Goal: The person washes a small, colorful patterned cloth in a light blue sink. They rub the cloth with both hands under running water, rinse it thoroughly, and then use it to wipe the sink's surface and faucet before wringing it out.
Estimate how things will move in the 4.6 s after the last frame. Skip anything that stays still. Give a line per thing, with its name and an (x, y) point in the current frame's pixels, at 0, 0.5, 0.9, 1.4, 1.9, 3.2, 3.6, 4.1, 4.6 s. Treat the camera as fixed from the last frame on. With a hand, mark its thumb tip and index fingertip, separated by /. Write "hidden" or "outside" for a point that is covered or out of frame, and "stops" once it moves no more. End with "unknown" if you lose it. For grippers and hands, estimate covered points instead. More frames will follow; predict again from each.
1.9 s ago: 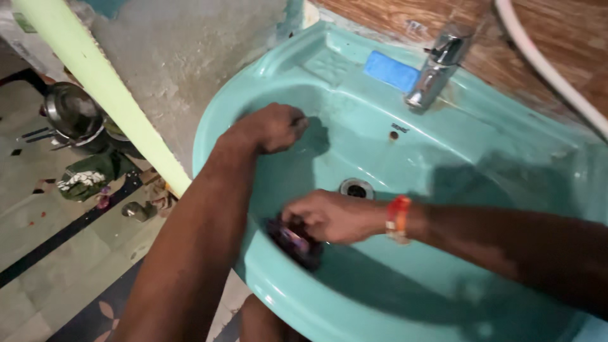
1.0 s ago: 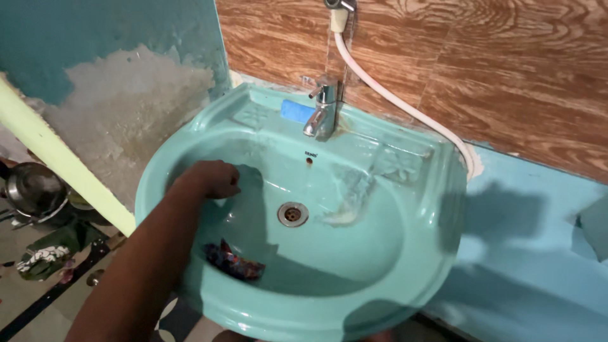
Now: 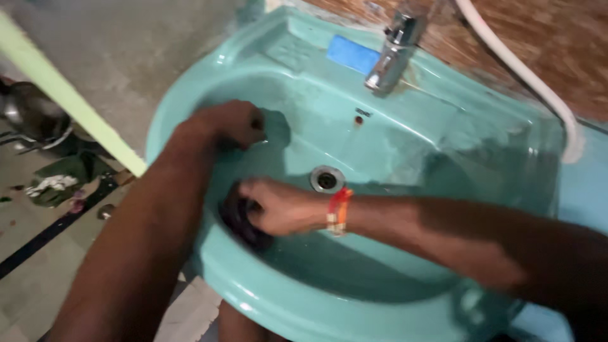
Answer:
small colorful patterned cloth: (243, 220) (357, 199) (311, 216) (307, 142) (327, 171) (334, 135) (333, 139) (332, 144) (330, 148)
chrome faucet lever handle: (402, 28) (402, 28) (402, 28) (402, 28) (407, 43) (407, 25) stops
left hand: (259, 139)/(257, 134) (260, 144)/(259, 142) (264, 149)/(261, 144) (312, 142)/(318, 129) (331, 175)/(336, 162) (293, 159)/(288, 166) (289, 165)/(290, 163) (291, 162)/(296, 164) (324, 163)/(329, 160)
right hand: (261, 223)/(245, 215) (360, 196)/(361, 194) (321, 211)/(312, 204) (334, 112)/(325, 106) (389, 45)/(399, 38) (322, 145)/(319, 144) (322, 151)/(324, 146) (327, 145)/(334, 144) (337, 153)/(326, 140)

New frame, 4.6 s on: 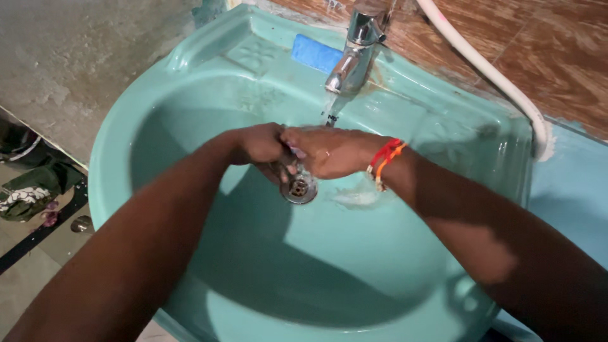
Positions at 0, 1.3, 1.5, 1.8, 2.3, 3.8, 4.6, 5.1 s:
small colorful patterned cloth: (296, 155) (325, 148) (324, 145) (324, 152) (305, 178) (291, 131) (286, 103) (286, 117)
chrome faucet lever handle: (366, 23) (364, 18) (366, 14) (369, 8) (363, 24) stops
left hand: (293, 170)/(299, 165) (342, 162)/(320, 170) (341, 159)/(318, 168) (333, 167)/(326, 170) (309, 174)/(320, 167) (282, 151)/(288, 148) (277, 102)/(292, 99) (285, 111)/(306, 111)
right hand: (303, 160)/(292, 146) (343, 40)/(375, 39) (327, 37)/(370, 35) (319, 57)/(352, 56) (291, 174)/(325, 165) (292, 145)/(281, 116) (272, 131)/(266, 67) (266, 129)/(244, 89)

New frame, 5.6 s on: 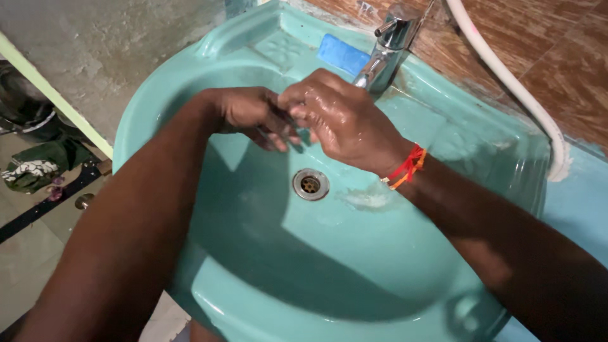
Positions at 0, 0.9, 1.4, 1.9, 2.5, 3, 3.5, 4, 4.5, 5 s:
small colorful patterned cloth: hidden hidden hidden (300, 130) (305, 138) (304, 134) (304, 126) (295, 123) (291, 115) (280, 128)
left hand: (288, 129)/(300, 127) (249, 146)/(268, 133) (259, 143)/(274, 135) (298, 127)/(305, 120) (293, 129)/(300, 122) (287, 131)/(299, 125) (302, 112)/(311, 106) (296, 98)/(311, 102) (280, 107)/(294, 95) (303, 105)/(296, 109)
right hand: (306, 111)/(288, 97) (293, 148)/(317, 161) (297, 124)/(310, 130) (297, 145)/(312, 122) (307, 156)/(325, 136) (314, 144)/(333, 138) (324, 115)/(328, 137) (309, 115)/(313, 134) (308, 121)/(312, 129) (295, 129)/(308, 126)

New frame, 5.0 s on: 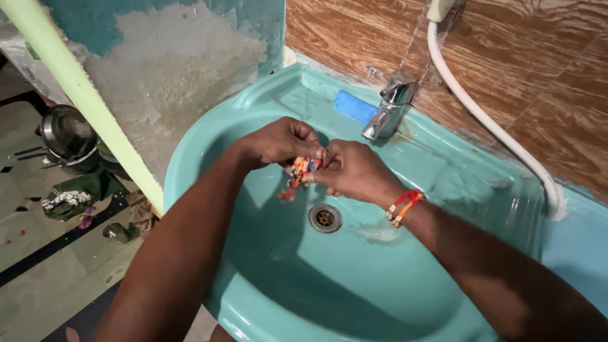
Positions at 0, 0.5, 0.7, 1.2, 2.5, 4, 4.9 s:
small colorful patterned cloth: (301, 173) (299, 186) (304, 172) (268, 122) (268, 111) (259, 70) (175, 141)
left hand: (321, 154)/(315, 157) (270, 170)/(287, 161) (267, 128)/(275, 128) (263, 72)/(254, 72) (270, 107)/(259, 90) (294, 103)/(287, 71) (227, 177)/(208, 147)
right hand: (314, 174)/(325, 171) (329, 167)/(329, 171) (325, 171)/(324, 176) (324, 196)/(322, 185) (331, 218)/(334, 218) (335, 222)/(328, 218) (336, 209)/(327, 205)

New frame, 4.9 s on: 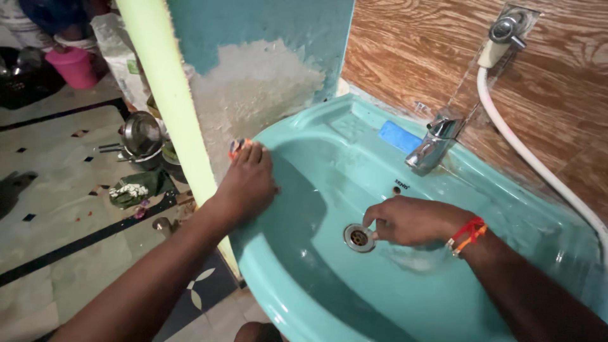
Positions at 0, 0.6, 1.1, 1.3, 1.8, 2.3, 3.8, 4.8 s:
small colorful patterned cloth: (239, 149) (271, 153) (234, 215) (244, 241) (230, 201) (230, 213) outside outside
left hand: (277, 188)/(266, 158) (280, 179)/(282, 150) (269, 250)/(266, 225) (264, 287)/(255, 230) (184, 272)/(181, 253) (156, 250)/(157, 237) (299, 230)/(305, 209) (302, 232)/(300, 210)
right hand: (376, 234)/(367, 229) (373, 238)/(365, 229) (334, 232)/(325, 222) (276, 248)/(263, 223) (228, 216)/(225, 192) (226, 226)/(230, 194) outside outside

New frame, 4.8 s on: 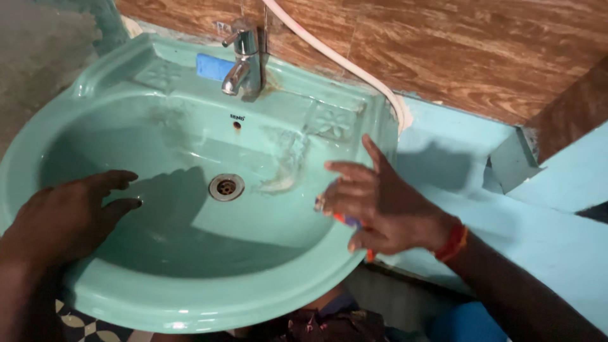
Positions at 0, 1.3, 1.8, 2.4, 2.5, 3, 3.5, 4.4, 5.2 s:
small colorful patterned cloth: (348, 220) (407, 107) (353, 149) (347, 179) (342, 172) (331, 137) (323, 102) (295, 199) (273, 167)
left hand: (134, 204)/(127, 183) (280, 247)/(277, 222) (280, 253)/(278, 222) (281, 237)/(275, 214) (281, 236)/(275, 214) (275, 239)/(275, 213) (270, 233)/(270, 213) (284, 211)/(274, 173) (239, 144)/(242, 126)
right hand: (344, 248)/(323, 208) (403, 152)/(406, 112) (374, 195)/(356, 177) (335, 252)/(346, 189) (327, 248)/(344, 182) (295, 194)/(332, 139) (296, 143)/(326, 97) (310, 164)/(304, 166) (299, 142)/(287, 140)

